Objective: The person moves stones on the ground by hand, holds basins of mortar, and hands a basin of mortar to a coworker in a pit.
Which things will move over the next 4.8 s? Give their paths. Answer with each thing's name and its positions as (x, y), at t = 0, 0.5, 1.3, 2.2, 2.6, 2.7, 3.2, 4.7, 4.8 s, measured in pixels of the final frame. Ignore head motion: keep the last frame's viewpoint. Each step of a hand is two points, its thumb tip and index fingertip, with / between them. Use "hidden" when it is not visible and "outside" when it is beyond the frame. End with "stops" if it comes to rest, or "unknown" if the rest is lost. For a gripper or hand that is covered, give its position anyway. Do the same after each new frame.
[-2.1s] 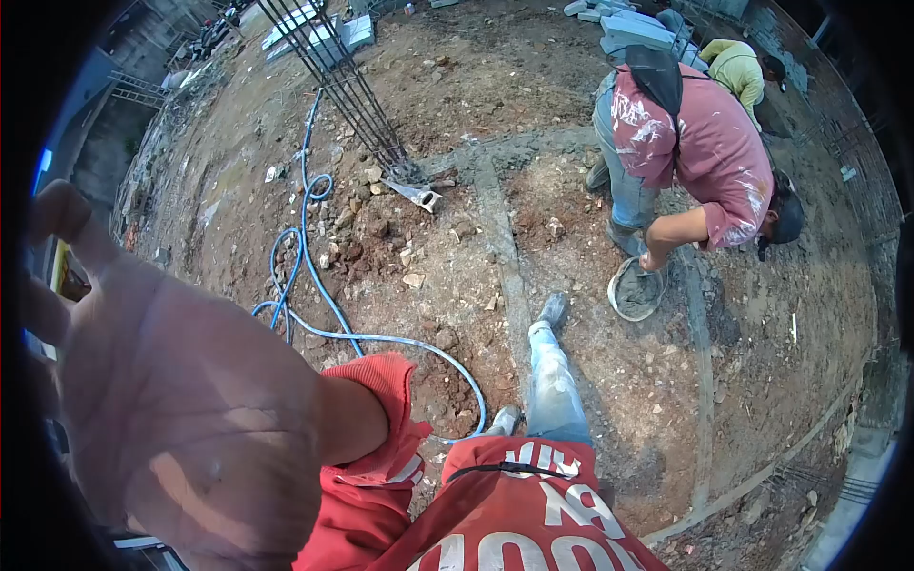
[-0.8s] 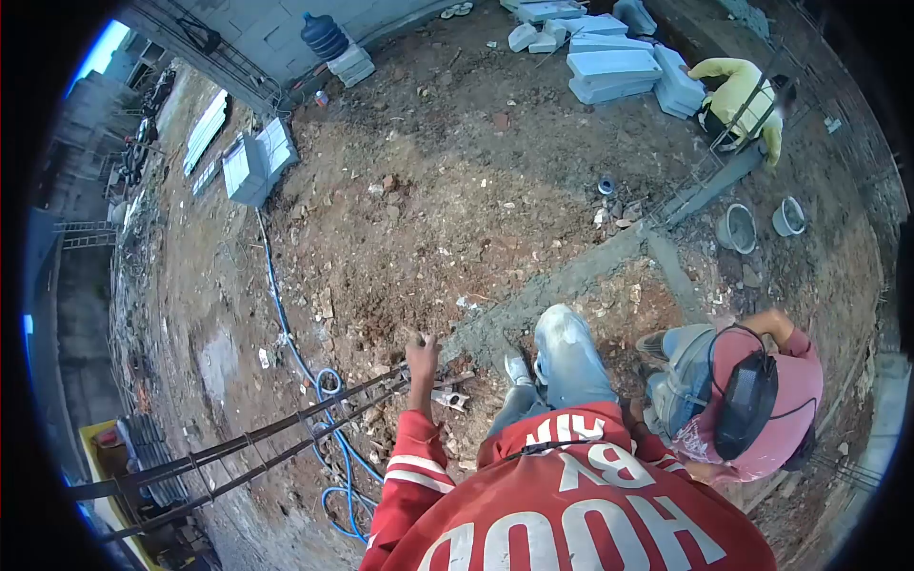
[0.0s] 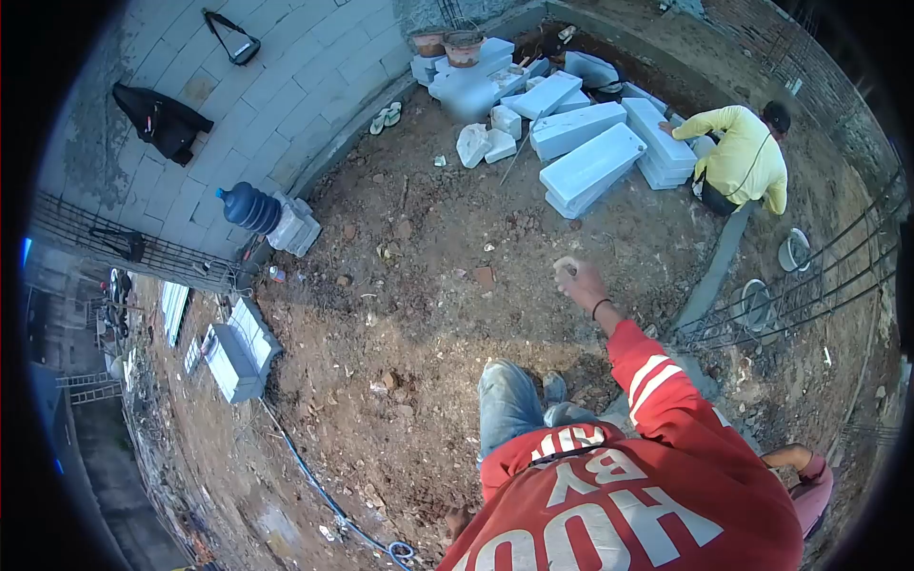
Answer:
angular white stone chunk: (473, 144) (473, 144) (473, 144) (473, 144) (473, 144) (473, 144) (473, 140) (511, 155) (511, 155)
left hand: (468, 496)/(468, 499) (388, 279)/(387, 282) (371, 165)/(371, 173) (403, 36)/(405, 38) (444, 35)/(442, 44) (444, 37)/(442, 45) (450, 39)/(452, 40) (437, 37)/(438, 40) (440, 36)/(441, 41)
right hand: (562, 272)/(558, 270) (554, 305)/(562, 310) (458, 67)/(459, 68) (445, 35)/(447, 41) (463, 19)/(460, 23) (460, 20)/(459, 25) (465, 125)/(481, 131) (465, 18)/(462, 19) (468, 16)/(461, 15)

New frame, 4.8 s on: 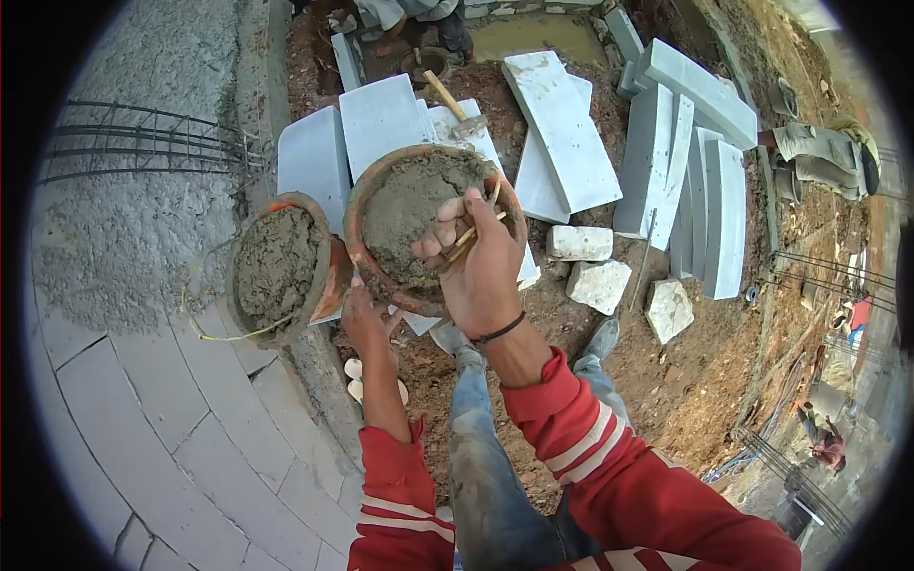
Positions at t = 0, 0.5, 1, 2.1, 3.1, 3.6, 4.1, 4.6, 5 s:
orange mortar bucket with yellow handle: (434, 228) (434, 227) (433, 227) (429, 232) (435, 229) (430, 233) (430, 233) (424, 237) (409, 246)
left hand: (356, 282)/(361, 280) (360, 263)/(366, 268) (358, 262)/(355, 264) (355, 265)/(353, 272) (356, 261)/(347, 277) (357, 262)/(352, 275) (360, 259)/(354, 270) (363, 261)/(355, 273) (357, 267)/(357, 260)
right hand: (483, 188)/(448, 212) (512, 223)/(470, 254) (501, 222)/(488, 271) (528, 175)/(515, 201) (521, 199)/(500, 204) (524, 198)/(502, 210) (529, 196)/(505, 215) (545, 263)/(551, 271) (596, 242)/(594, 222)

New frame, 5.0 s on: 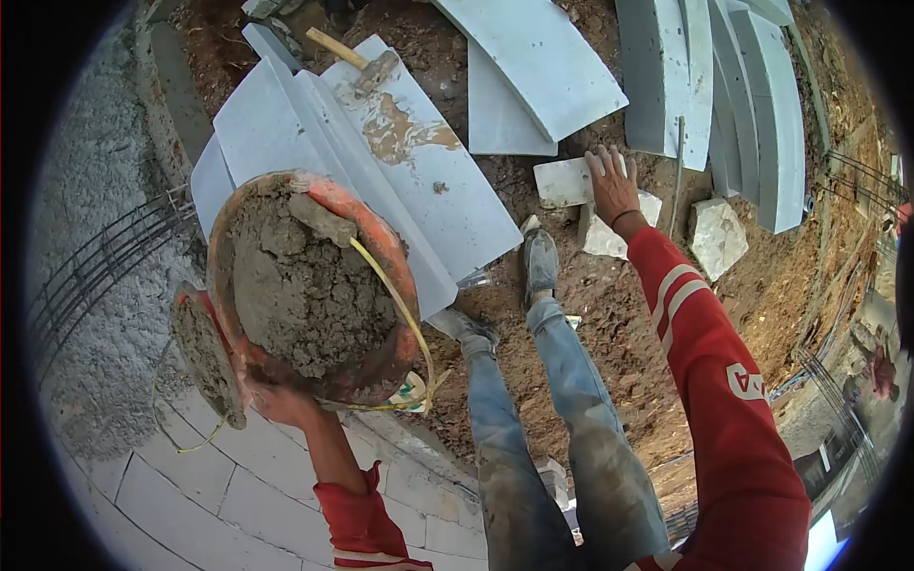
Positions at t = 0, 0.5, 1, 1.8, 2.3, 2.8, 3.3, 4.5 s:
squarish white stone block: (571, 181) (575, 178) (632, 49) (562, 35) stops
irregular flat white stone: (611, 231) (611, 231) (611, 231) (611, 231) (613, 223) (605, 253) (632, 260) (620, 22)
orange mortar bucket with yellow handle: (314, 288) (316, 287) (311, 285) (312, 295) (296, 300) (309, 290) (309, 284) (296, 328)
left hand: (240, 372)/(250, 347) (241, 371)/(253, 350) (237, 373)/(251, 355) (243, 373)/(259, 354) (237, 373)/(243, 360) (239, 373)/(249, 342) (232, 372)/(256, 361) (266, 370)/(242, 379)
right hand: (600, 180)/(591, 152) (606, 216)/(625, 158) (646, 54)/(681, 67) (591, 71)/(605, 76) (630, 214)/(628, 185) (620, 278)/(639, 244) (642, 289)/(694, 267) (633, 48)/(643, 28)

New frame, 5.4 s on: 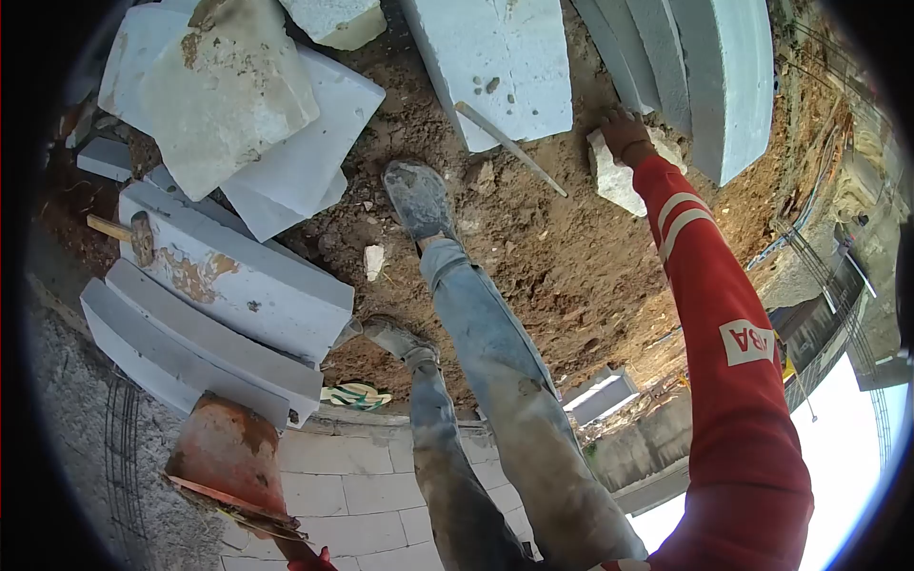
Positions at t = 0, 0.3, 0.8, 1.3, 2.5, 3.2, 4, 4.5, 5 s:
angular white stone chunk: (628, 171) (630, 179) (625, 243) (398, 344) (150, 229) (153, 218) stops
orange mortar bucket with yellow handle: (231, 460) (231, 461) (240, 461) (232, 463) (226, 471) (220, 506) (222, 503) stops
left hand: (270, 544)/(278, 533) (263, 538)/(269, 526) (234, 523)/(230, 500) (234, 524)/(239, 503) (235, 525)/(239, 505) (233, 524)/(241, 507) (232, 521)/(241, 502) stops
right hand: (615, 140)/(607, 123) (604, 149)/(603, 143) (652, 264)/(644, 223) (443, 483)/(487, 484) (146, 266)/(105, 235) (181, 496)/(216, 488) (182, 496)/(215, 481) (188, 480)/(211, 460) (187, 486)/(212, 469)

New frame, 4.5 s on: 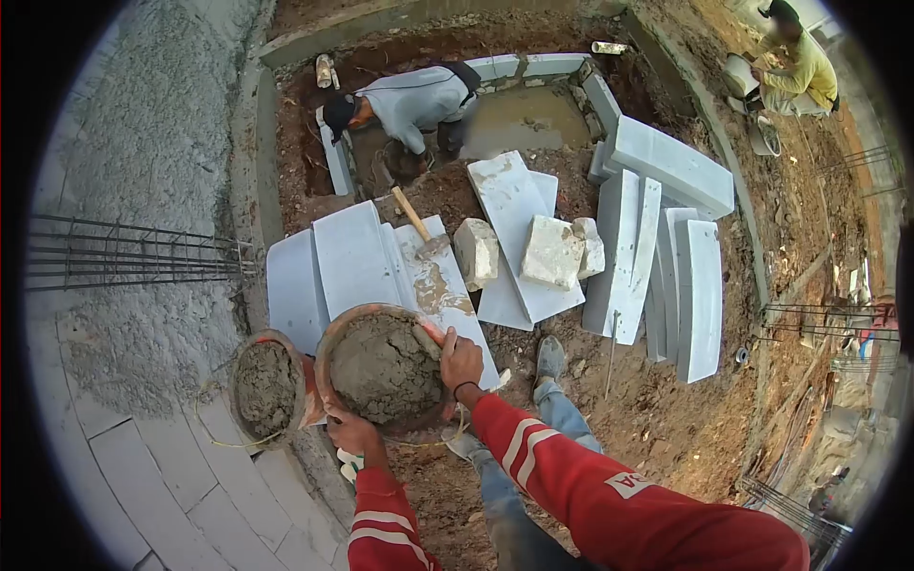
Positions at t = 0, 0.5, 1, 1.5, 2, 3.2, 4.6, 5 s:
left hand: (326, 398)/(330, 409) (325, 403)/(330, 414) (327, 403)/(333, 414) (330, 404)/(334, 414) (328, 403)/(334, 416) (328, 403)/(335, 412) (331, 406)/(338, 416) (334, 401)/(345, 421)

